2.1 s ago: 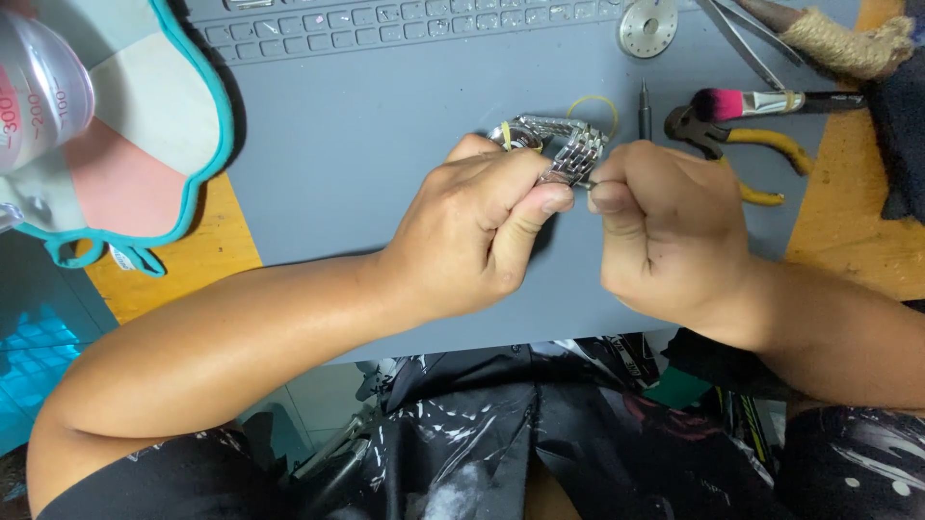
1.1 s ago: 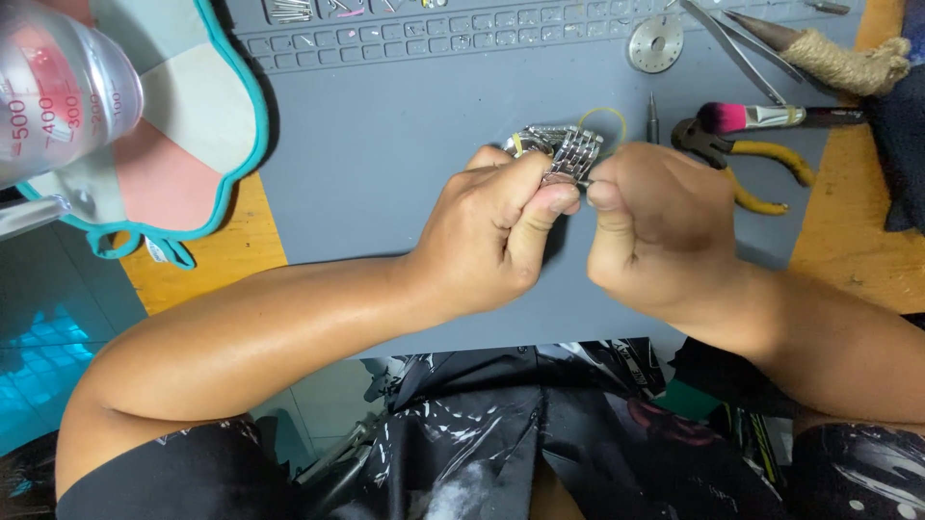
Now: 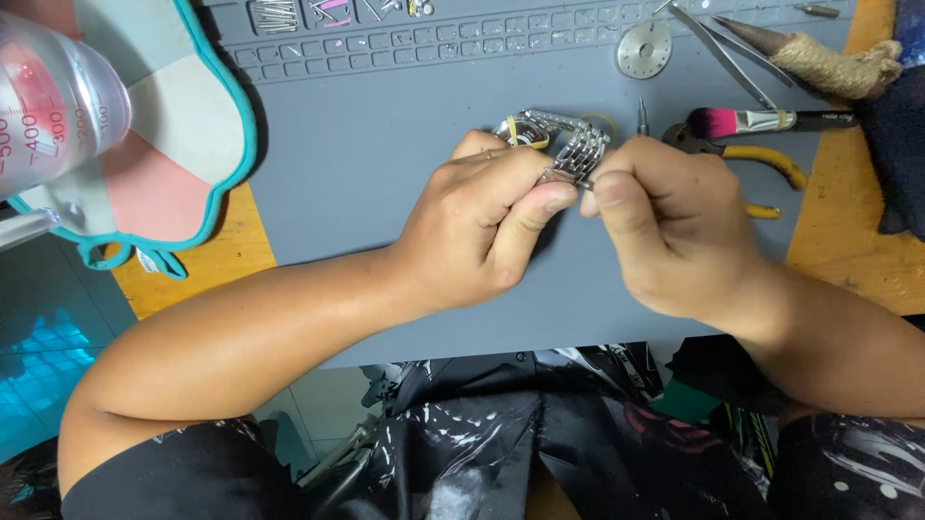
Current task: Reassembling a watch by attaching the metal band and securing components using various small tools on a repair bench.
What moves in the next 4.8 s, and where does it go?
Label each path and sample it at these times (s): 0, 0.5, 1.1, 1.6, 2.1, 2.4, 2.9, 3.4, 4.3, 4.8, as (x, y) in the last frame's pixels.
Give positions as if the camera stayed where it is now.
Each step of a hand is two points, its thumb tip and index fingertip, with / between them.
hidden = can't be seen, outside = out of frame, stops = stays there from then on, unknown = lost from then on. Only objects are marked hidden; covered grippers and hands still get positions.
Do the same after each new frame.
silver wristwatch with metal band: (549, 139) (555, 139) (542, 126) (540, 117) (518, 99) (515, 90) (540, 115) (527, 92) (523, 111) (517, 108)
small screwdriver bit: (585, 185) (595, 195) (590, 195) (581, 195) (612, 155) (611, 155) (590, 212) hidden hidden hidden
metal tweezers: (726, 55) (726, 55) (726, 55) (726, 55) (726, 55) (726, 55) (726, 55) (726, 55) (703, 115) (688, 153)
left hand: (556, 190)/(554, 207) (563, 197)/(545, 217) (571, 200)/(558, 192) (549, 170)/(546, 174) (559, 168)/(544, 154) (563, 177)/(562, 156) (572, 197)/(557, 191) (564, 166)/(547, 151) (569, 182)/(562, 162) (564, 182)/(553, 166)
right hand: (607, 180)/(591, 212) (615, 178)/(632, 245) (604, 201)/(619, 226) (596, 204)/(606, 227) (605, 161)/(634, 156) (615, 154)/(621, 157) (596, 206)/(602, 202) (611, 169)/(609, 183) (802, 18)/(780, 52) (617, 175)/(625, 153)

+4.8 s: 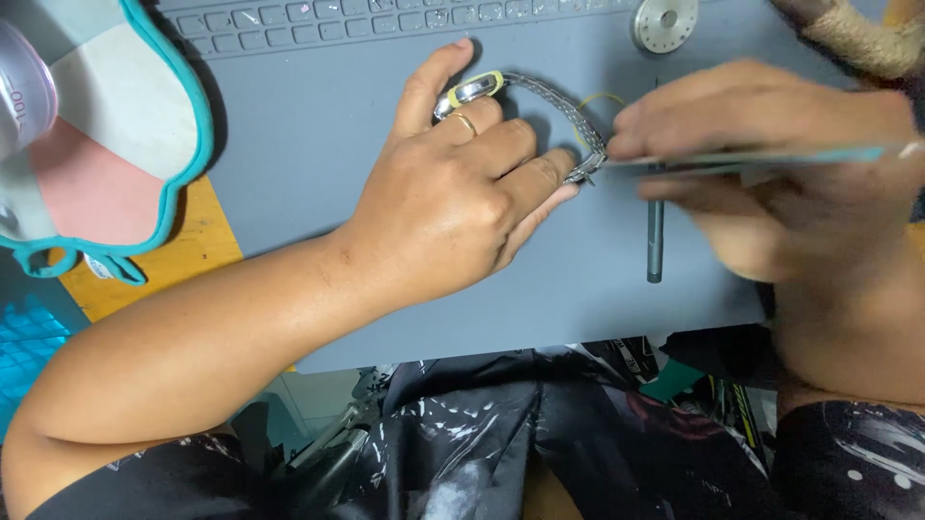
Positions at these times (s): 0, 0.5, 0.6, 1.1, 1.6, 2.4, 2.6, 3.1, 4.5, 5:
silver wristwatch with metal band: (520, 90) (509, 89) (508, 88) (505, 85) (505, 88) (500, 84) (500, 85) (501, 89) (528, 114) (520, 110)
metal tweezers: (744, 159) (679, 195) (674, 194) (665, 194) (669, 195) (669, 193) (671, 188) (666, 188) hidden hidden
left hand: (573, 175)/(561, 157) (570, 176)/(558, 159) (569, 176)/(553, 159) (565, 172)/(549, 159) (568, 170)/(547, 166) (568, 174)/(545, 164) (567, 163)/(543, 162) (563, 172)/(539, 165) (562, 198)/(519, 194) (555, 195)/(515, 196)
right hand: (637, 171)/(647, 145) (592, 199)/(596, 175) (590, 197)/(594, 173) (587, 205)/(597, 172) (576, 202)/(596, 171) (570, 191)/(592, 171) (569, 182)/(593, 170) (567, 196)/(595, 159) unknown

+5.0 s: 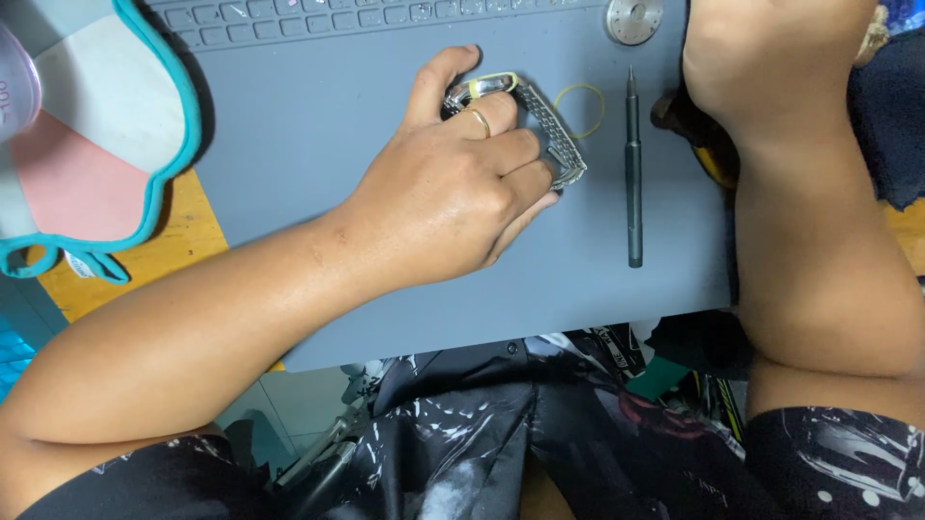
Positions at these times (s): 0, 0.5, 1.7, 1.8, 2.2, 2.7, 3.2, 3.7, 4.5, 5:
silver wristwatch with metal band: (523, 104) (532, 82) (613, 149) (614, 154) (595, 162) (576, 111) (571, 102) (572, 120) (577, 129) (583, 180)
small screwdriver bit: hidden hidden hidden hidden hidden (575, 172) hidden hidden (638, 204) (641, 216)
curved metal clasp piece: hidden hidden (623, 185) (633, 176) hidden hidden hidden hidden (571, 169) (591, 137)
left hand: (558, 184)/(520, 186) (570, 178)/(554, 165) (516, 174)/(560, 183) (510, 180)/(546, 198) (585, 180)/(579, 201) (519, 98)/(542, 126) (516, 85)/(538, 113) (578, 219)/(584, 214) (593, 217)/(587, 205) (556, 153)/(567, 202)

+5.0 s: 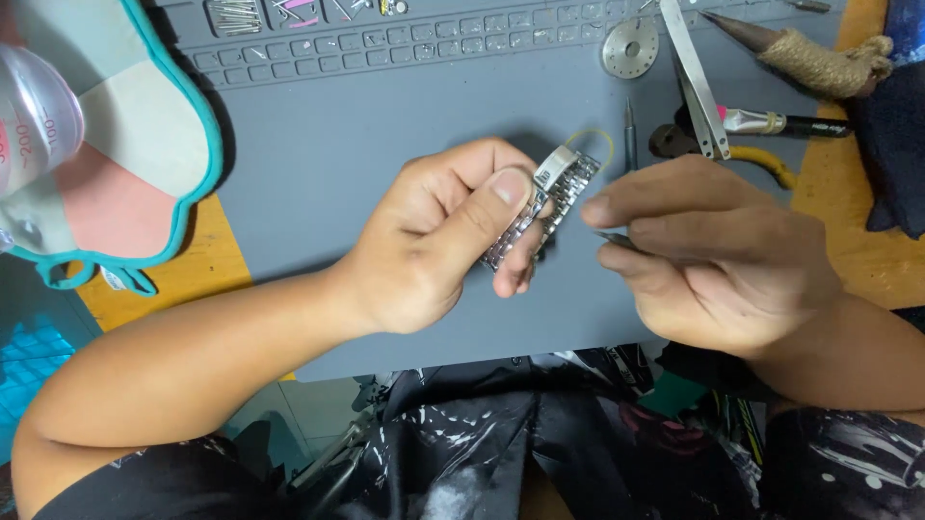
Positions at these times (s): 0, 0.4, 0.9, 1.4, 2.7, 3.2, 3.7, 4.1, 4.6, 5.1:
silver wristwatch with metal band: (546, 207) (526, 229) (525, 234) (540, 208) (540, 183) (538, 181) (537, 187) (539, 178) (542, 180) (531, 179)
small screwdriver bit: (613, 238) (582, 217) (579, 212) (582, 225) (587, 221) (568, 194) (561, 191) (573, 181) (573, 198) (603, 197)
curved metal clasp piece: (554, 168) (562, 176) (562, 176) (554, 184) (561, 185) (549, 169) (547, 171) (564, 156) (561, 173) (551, 153)
left hand: (519, 183)/(535, 225) (531, 191)/(536, 237) (532, 197)/(541, 231) (542, 225)/(536, 226) (534, 219)/(546, 220) (531, 205)/(531, 230) (537, 209)/(532, 234) (550, 200)/(550, 227) (553, 220)/(554, 237) (543, 210)/(545, 224)
right hand: (610, 260)/(631, 233) (571, 232)/(592, 227) (568, 227)/(591, 223) (576, 245)/(593, 215) (586, 232)/(636, 262) (581, 206)/(596, 204) (577, 200)/(589, 203) (590, 195)/(604, 196) (586, 214)/(603, 212) (623, 187)/(609, 229)

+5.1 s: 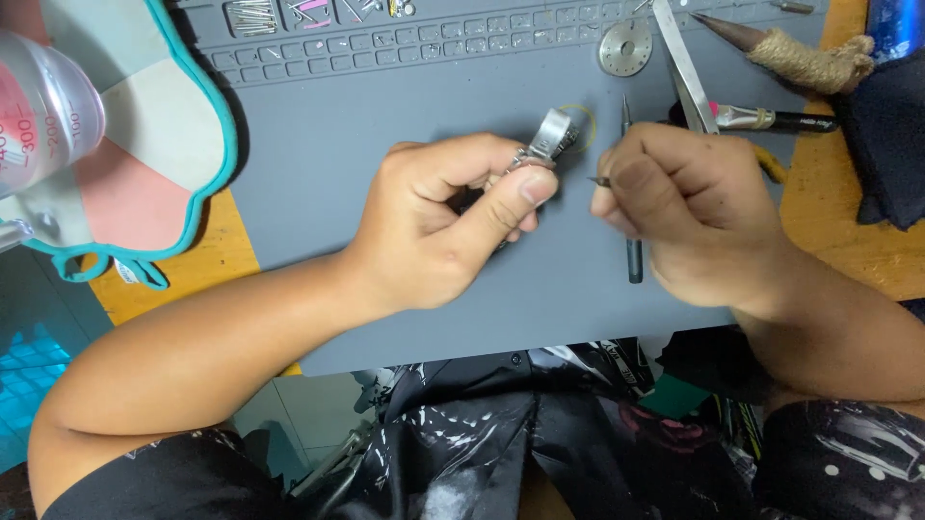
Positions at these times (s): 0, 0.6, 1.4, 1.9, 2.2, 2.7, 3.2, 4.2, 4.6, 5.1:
silver wristwatch with metal band: (532, 156) (493, 178) (489, 191) (532, 157) (529, 150) (511, 139) (513, 145) stops
small screwdriver bit: (600, 181) (567, 198) stops
metal tweezers: (684, 69) (684, 69) (684, 69) (684, 69) (680, 61) (648, 86) (638, 86) (632, 82) (606, 94) (635, 83)
curved metal clasp piece: (551, 131) (518, 207) (519, 228) (552, 170) (548, 164) (538, 181) (539, 188) (535, 189) stops
left hand: (544, 184)/(545, 201) (490, 228)/(467, 237) (495, 245)/(478, 250) (533, 200)/(488, 201) (533, 193)/(494, 195) (526, 200)/(481, 201) (521, 210)/(479, 206) stops
right hand: (619, 167)/(606, 211) (579, 143)/(593, 102) outside (700, 96)/(714, 58) (681, 108)/(703, 43) (607, 125)/(633, 90) (567, 163)/(596, 102) (562, 125)/(606, 88) (540, 155)/(573, 115) (582, 97)/(636, 72)

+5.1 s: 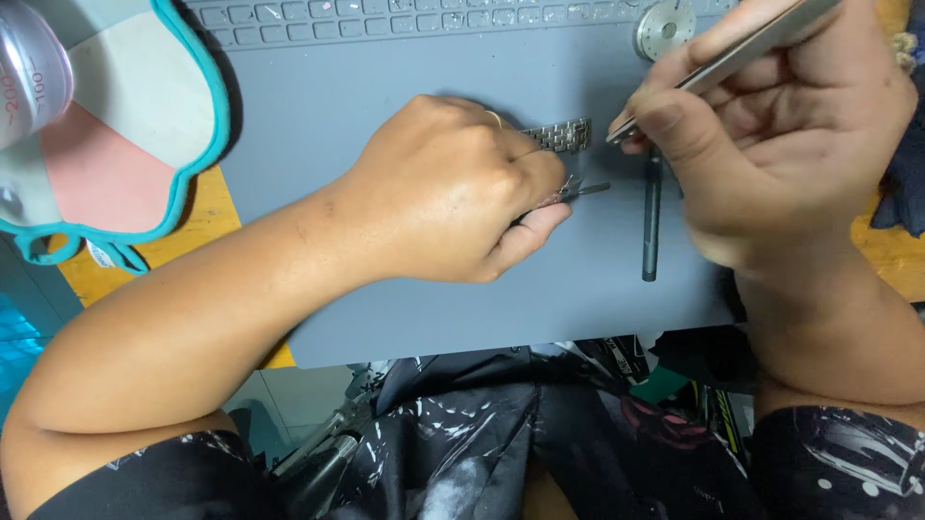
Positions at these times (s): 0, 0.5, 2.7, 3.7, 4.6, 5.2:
silver wristwatch with metal band: (549, 139) (553, 139) (499, 139) (440, 137) (554, 42) (468, 180)
metal tweezers: (718, 69) (676, 86) hidden hidden hidden (761, 127)
curved metal clasp piece: (569, 188) (574, 183) (553, 222) (553, 222) (553, 222) (544, 231)
left hand: (557, 209)/(504, 198) (559, 207)/(510, 196) (558, 150)/(485, 163) (348, 31)/(354, 93) outside (499, 72)/(537, 11)
right hand: (648, 83)/(712, 56) (589, 143)/(630, 101) (859, 34)/(816, 68) (573, 159)/(579, 131) (768, 85)/(788, 98) (560, 234)/(569, 214)

